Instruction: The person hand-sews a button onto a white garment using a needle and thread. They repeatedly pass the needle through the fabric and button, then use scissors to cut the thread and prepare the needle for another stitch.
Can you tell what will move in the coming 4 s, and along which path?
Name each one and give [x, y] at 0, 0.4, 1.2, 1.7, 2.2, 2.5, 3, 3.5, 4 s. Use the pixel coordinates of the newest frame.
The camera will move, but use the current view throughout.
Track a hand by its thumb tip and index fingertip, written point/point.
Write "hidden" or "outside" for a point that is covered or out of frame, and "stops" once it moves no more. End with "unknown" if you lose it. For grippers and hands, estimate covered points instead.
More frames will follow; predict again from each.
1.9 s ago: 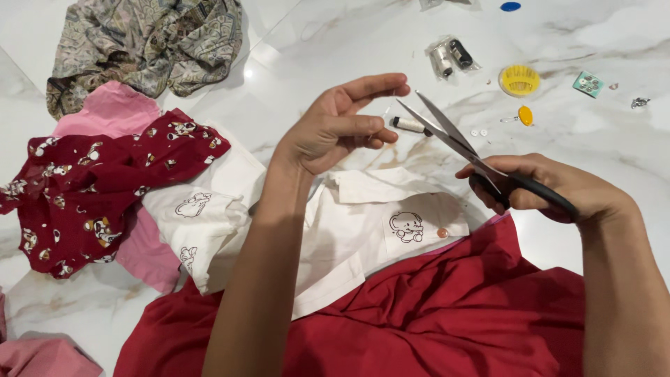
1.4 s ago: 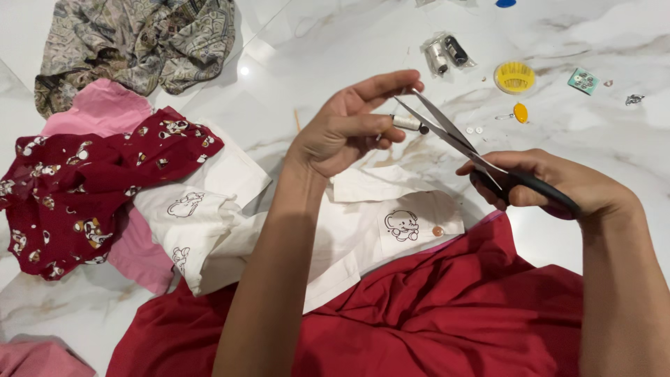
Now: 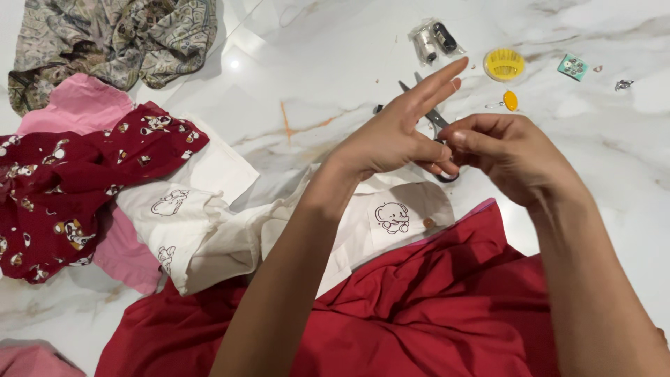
white thread spool: [400, 114] [400, 114] [400, 114] [400, 114] [422, 120] [435, 125] [434, 125] [437, 134] [441, 145]
left hand: [440, 159]/[462, 59] [429, 160]/[452, 67] [412, 133]/[411, 87] [391, 117]/[406, 89] [434, 134]/[433, 129] [390, 95]/[390, 102] [427, 134]/[431, 101] [435, 113]/[431, 117] [446, 112]/[443, 113]
right hand: [460, 135]/[451, 138] [471, 125]/[479, 142] [448, 137]/[437, 140] [469, 128]/[471, 126] [447, 125]/[438, 129] [458, 122]/[449, 120] [452, 129]/[447, 120] [446, 142]/[441, 128] [454, 145]/[446, 135]

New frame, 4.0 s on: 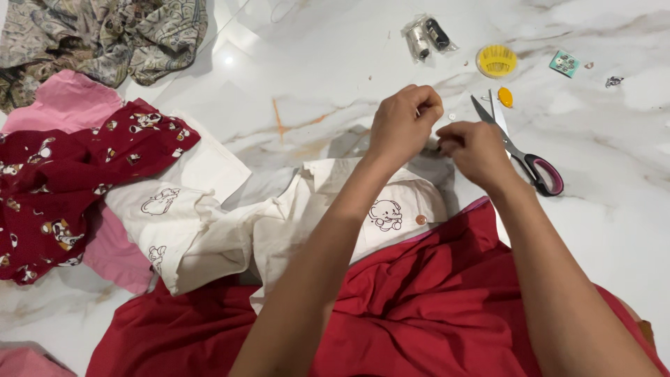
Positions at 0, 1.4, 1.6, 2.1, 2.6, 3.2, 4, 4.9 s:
white thread spool: [433, 142] [426, 122] stops
sewing needle with white thread: hidden hidden hidden hidden hidden [438, 101] [438, 99] [453, 107]
left hand: [439, 109]/[436, 110] [446, 115]/[446, 118] [442, 118]/[443, 120] [432, 116]/[434, 113] [434, 118]/[442, 110] [445, 120]/[444, 127] [445, 120]/[445, 125] [447, 126]/[446, 116]
right hand: [446, 142]/[439, 132] [454, 125]/[454, 122] [454, 124]/[449, 121] [466, 121]/[462, 120] [469, 121]/[466, 120] [471, 118]/[463, 121] [455, 126]/[449, 113] [472, 112]/[470, 112]

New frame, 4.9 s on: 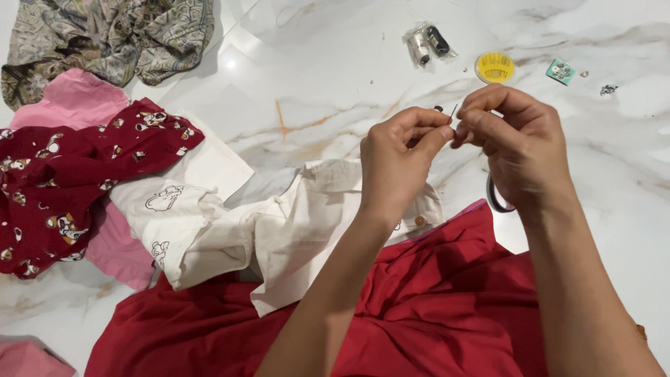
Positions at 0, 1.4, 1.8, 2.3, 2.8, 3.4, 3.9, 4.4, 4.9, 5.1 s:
sewing needle with white thread: [453, 112] [461, 122] [463, 121] [466, 119] [469, 118] [472, 117] [462, 114] stops
left hand: [448, 130]/[447, 120] [448, 130]/[449, 135] [451, 125]/[454, 129] [455, 125]/[456, 128] [457, 128]/[461, 119] [457, 130]/[462, 119] [458, 127]/[458, 119] [458, 130]/[460, 123] [449, 126]/[453, 115] [451, 125]/[454, 118]
right hand: [471, 117]/[470, 117] [477, 118]/[476, 120] [483, 116]/[487, 117] [484, 117]/[487, 117] [487, 115]/[488, 114] [490, 114]/[488, 114] [482, 111]/[485, 112] [480, 108]/[483, 111] [477, 111]/[475, 112] [477, 111]/[473, 112]

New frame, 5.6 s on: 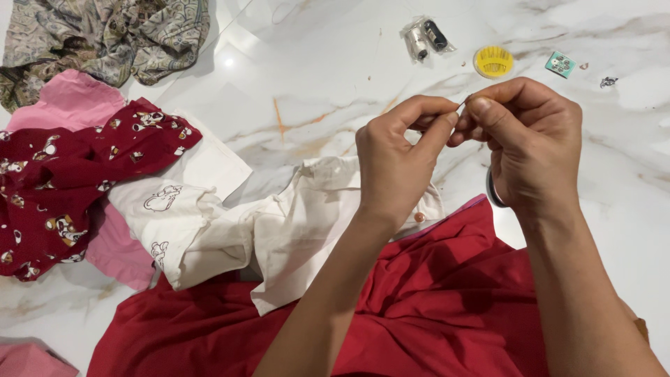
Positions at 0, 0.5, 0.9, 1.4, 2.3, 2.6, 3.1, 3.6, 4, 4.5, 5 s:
sewing needle with white thread: [462, 103] [464, 101] [463, 103] [464, 104] hidden hidden [444, 119] [440, 117] [446, 117] hidden hidden
left hand: [449, 114]/[454, 107] [450, 112]/[455, 107] [450, 113]/[456, 108] [454, 116]/[456, 112] [452, 133]/[443, 130] [447, 142]/[459, 113] [440, 116]/[421, 114] [429, 103]/[421, 105] [438, 119]/[433, 117] [449, 121]/[446, 110] [448, 128]/[445, 125]
right hand: [479, 101]/[477, 104] [479, 99]/[478, 104] [480, 99]/[478, 104] [481, 100]/[479, 104] [460, 130]/[454, 129] [463, 129]/[455, 126] [468, 118]/[453, 110] [467, 119]/[455, 114] [463, 117]/[455, 117] [464, 116]/[457, 121] [466, 111]/[459, 115]

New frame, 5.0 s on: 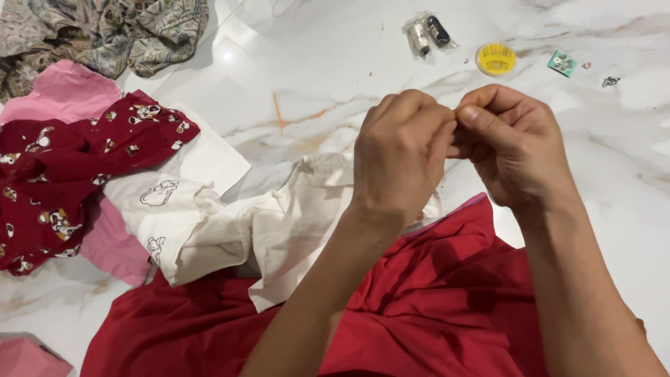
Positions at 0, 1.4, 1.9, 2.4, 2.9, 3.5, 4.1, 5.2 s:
left hand: [451, 123]/[447, 119] [452, 108]/[422, 84] [454, 109]/[424, 86] [460, 107]/[446, 85] [463, 107]/[453, 90] [465, 108]/[457, 89] [465, 115]/[471, 78] [462, 128]/[461, 111]
right hand: [469, 106]/[461, 109] [476, 105]/[474, 106] [477, 105]/[474, 107] [477, 103]/[476, 109] [479, 101]/[475, 107] [484, 99]/[480, 107] [481, 103]/[478, 110] [477, 113]/[480, 115]

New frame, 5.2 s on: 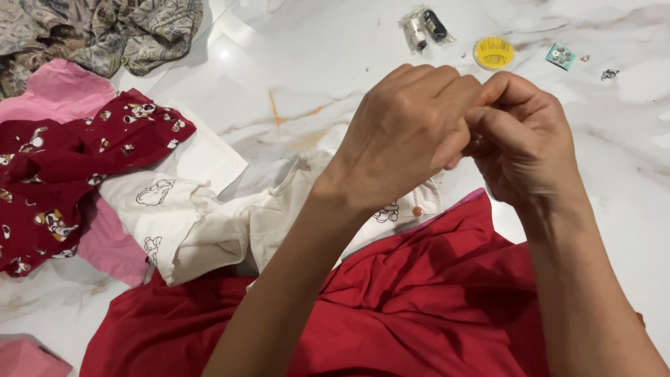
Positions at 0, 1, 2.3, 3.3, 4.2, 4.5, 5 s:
black and pink handled scissors: [498, 183] [498, 183] [498, 183] [498, 183] [498, 183] [498, 183] [518, 144]
white thread spool: hidden hidden [419, 117] [389, 152] [389, 134] stops
left hand: [461, 126]/[460, 109] [423, 97]/[423, 93] [248, 129]/[245, 139] [272, 131]/[269, 133] [281, 148]/[279, 154] [261, 149]/[258, 150] [377, 135]/[399, 114]
right hand: [477, 111]/[479, 112] [464, 113]/[457, 94] [488, 141]/[488, 132] [500, 18]/[495, 9] outside [508, 167]/[532, 146] [510, 178]/[533, 146]

